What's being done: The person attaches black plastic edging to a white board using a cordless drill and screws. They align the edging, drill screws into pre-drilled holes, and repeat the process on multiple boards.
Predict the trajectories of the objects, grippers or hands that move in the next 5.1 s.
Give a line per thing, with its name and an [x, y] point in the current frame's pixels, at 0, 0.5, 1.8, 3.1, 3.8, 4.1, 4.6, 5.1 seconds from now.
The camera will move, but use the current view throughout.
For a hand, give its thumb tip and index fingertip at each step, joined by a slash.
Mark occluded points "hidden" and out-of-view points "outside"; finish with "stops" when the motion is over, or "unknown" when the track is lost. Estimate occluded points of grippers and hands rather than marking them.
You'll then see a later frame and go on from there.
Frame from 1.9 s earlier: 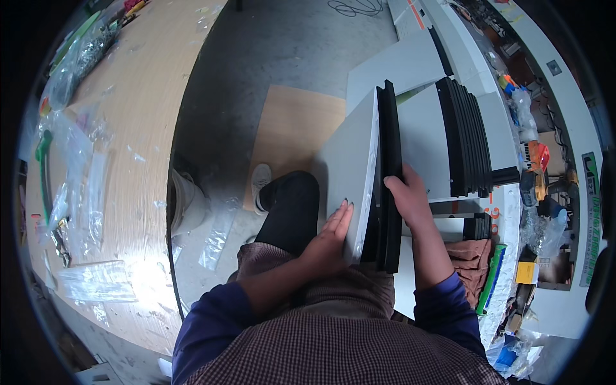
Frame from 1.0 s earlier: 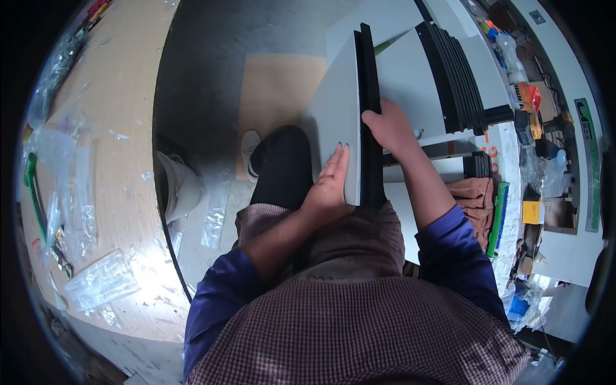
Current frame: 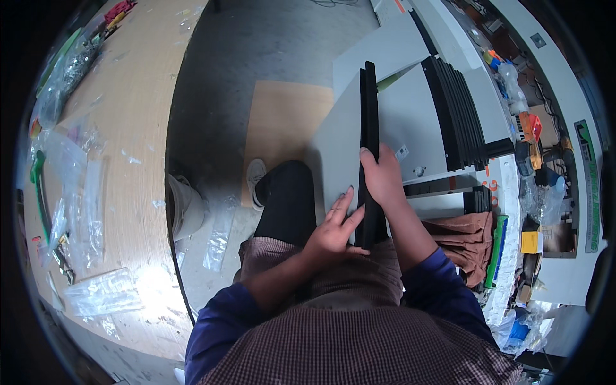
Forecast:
white board: [343, 154] [326, 167] [298, 131] [305, 130] [297, 164] [291, 169] [308, 162] [306, 159]
black edging strip: [370, 152] [327, 148] [267, 104] [282, 113] [296, 134] [293, 141] [305, 142] [309, 142]
left hand: [364, 253]/[364, 208] [322, 250]/[320, 208] [193, 199]/[183, 195] [184, 212]/[185, 202] [212, 213]/[218, 204] [224, 225]/[224, 207] [239, 219]/[236, 203] [243, 195]/[247, 197]
right hand: [366, 148]/[370, 149] [362, 98]/[358, 91] [330, 80]/[330, 70] [345, 70]/[337, 74] [364, 75]/[353, 75] [366, 78]/[354, 78] [380, 76]/[367, 78] [382, 79]/[367, 81]

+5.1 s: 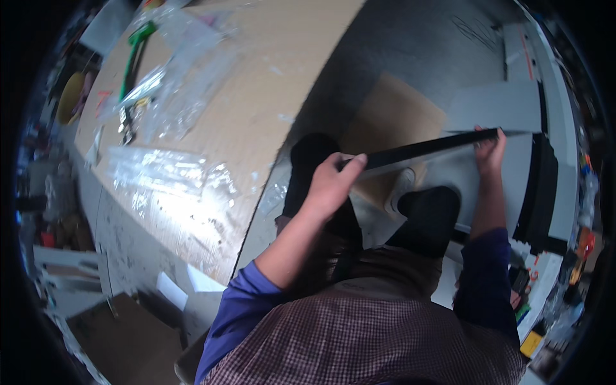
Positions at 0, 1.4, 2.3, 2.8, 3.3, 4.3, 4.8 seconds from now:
white board: [416, 161] [405, 160] [399, 160] [403, 151] [404, 149] [415, 149] [415, 149]
black edging strip: [425, 147] [427, 139] [425, 119] [419, 113] [420, 111] [464, 145] [464, 145]
left hand: [360, 158]/[356, 162] [401, 191]/[393, 183] [395, 179]/[379, 168] [382, 166]/[366, 169] [382, 165]/[372, 165] [513, 227]/[504, 229] [480, 157]/[471, 160]
right hand: [500, 130]/[487, 125] [478, 110]/[467, 111] [501, 158]/[504, 153] [556, 302]/[557, 300] [553, 288]/[552, 292] [512, 236]/[520, 225] [587, 262]/[585, 277]

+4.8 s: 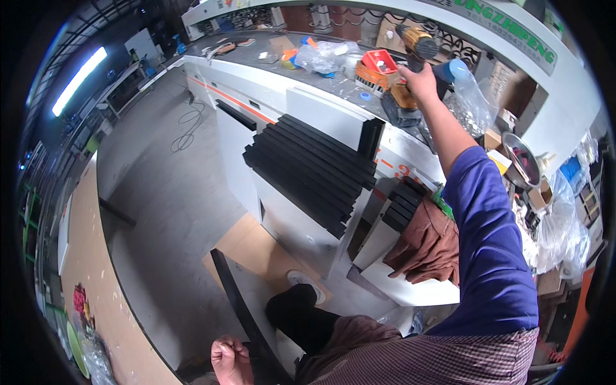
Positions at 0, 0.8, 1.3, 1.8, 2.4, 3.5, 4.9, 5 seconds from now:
white board: [255, 300] [255, 300] [255, 300] [255, 300] [255, 300] [252, 306] [246, 318] [245, 316]
black edging strip: [241, 310] [241, 310] [241, 310] [241, 310] [241, 310] [228, 320] [211, 308] [208, 305]
yellow and black cordless drill: [412, 69] [409, 216] [346, 332] [346, 332] [350, 319] [350, 317] [320, 359] [321, 360]
small metal screw: hidden [234, 346] [236, 366] [241, 363] [252, 323] [255, 320] [261, 372] [264, 372]
left hand: [221, 346]/[226, 345] [216, 346]/[233, 345] [218, 363]/[236, 363] [221, 360]/[239, 361] [239, 383]/[214, 360] [272, 362]/[235, 360] [246, 357]/[230, 356] [242, 356]/[229, 357]
right hand: [396, 67]/[418, 61] [371, 244]/[369, 221] [348, 363]/[328, 338] [347, 360]/[332, 337] [350, 355]/[331, 339] [350, 349]/[334, 334] [326, 359]/[311, 351] [327, 358]/[313, 351]

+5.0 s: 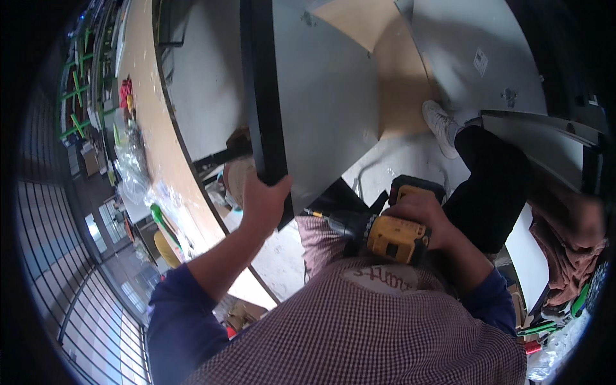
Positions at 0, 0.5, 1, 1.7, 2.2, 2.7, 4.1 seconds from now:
white board: [325, 106] [325, 97] [322, 118] [329, 143] [323, 139] [330, 134] [329, 105]
black edging strip: [262, 87] [260, 87] [267, 118] [277, 105] [275, 102] [280, 119] [280, 112]
yellow and black cordless drill: [387, 233] [398, 219] [387, 223] [408, 193] [406, 197] [399, 204] [402, 230]
small metal screw: [307, 211] [319, 190] [307, 209] [331, 176] [326, 182] [313, 190] [311, 214]
left hand: [289, 175]/[273, 166] [289, 180]/[276, 173] [295, 168]/[280, 163] [303, 155]/[293, 144] [300, 160]/[296, 148] [303, 165]/[298, 156] [304, 182]/[299, 180]
right hand: [396, 240]/[387, 216] [404, 223]/[398, 199] [393, 232]/[385, 207] [407, 211]/[403, 189] [405, 214]/[400, 191] [399, 223]/[391, 193] [400, 224]/[391, 207]

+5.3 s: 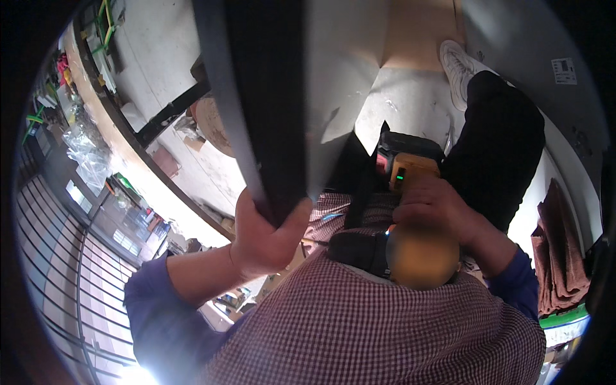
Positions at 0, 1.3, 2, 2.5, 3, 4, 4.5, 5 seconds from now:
white board: [339, 67] [325, 121] [325, 121] [325, 121] [325, 121] [310, 85] [288, 87] [276, 76]
black edging strip: [260, 96] [129, 248] [72, 281] [90, 255] [162, 224] [148, 231] [150, 218] [152, 170]
yellow and black cordless drill: [409, 241] [518, 368] hidden hidden hidden hidden hidden hidden
left hand: [313, 207]/[301, 176] [236, 295]/[212, 234] [209, 318]/[168, 246] [181, 297]/[148, 227] [234, 265]/[216, 205] [231, 281]/[207, 232] [229, 277]/[205, 222] [205, 245]/[197, 196]
right hand: [408, 224]/[396, 214] [487, 355]/[518, 336] unknown

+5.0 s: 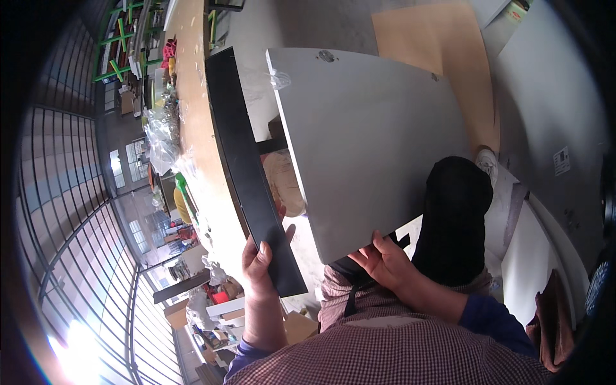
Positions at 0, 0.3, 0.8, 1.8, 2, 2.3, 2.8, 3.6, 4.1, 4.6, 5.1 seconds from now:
white board: [361, 144] [367, 141] [361, 139] [363, 140] [365, 141] [366, 141] [368, 155] [371, 171] [349, 191] [377, 189] [388, 174]
black edging strip: [245, 173] [218, 171] [253, 160] [279, 161] [279, 162] [281, 163] [295, 168] [298, 160] [315, 170] [393, 194] [416, 181]
left hand: [263, 246]/[269, 211] [243, 239]/[247, 204] [262, 210]/[270, 190] [287, 213]/[296, 197] [285, 214]/[295, 195] [288, 214]/[298, 197] [308, 213]/[313, 200] [321, 203]/[322, 189] [334, 191]/[353, 179] [361, 268]/[385, 211] [399, 292]/[373, 231]
right hand: [376, 229]/[362, 221] [378, 229]/[366, 220] [386, 227]/[369, 221] [386, 229]/[369, 222] [384, 229]/[368, 223] [384, 230]/[368, 223] [385, 229]/[371, 222] [393, 226]/[382, 228] [364, 257]/[367, 236] [404, 270]/[418, 249] [429, 269]/[437, 251]

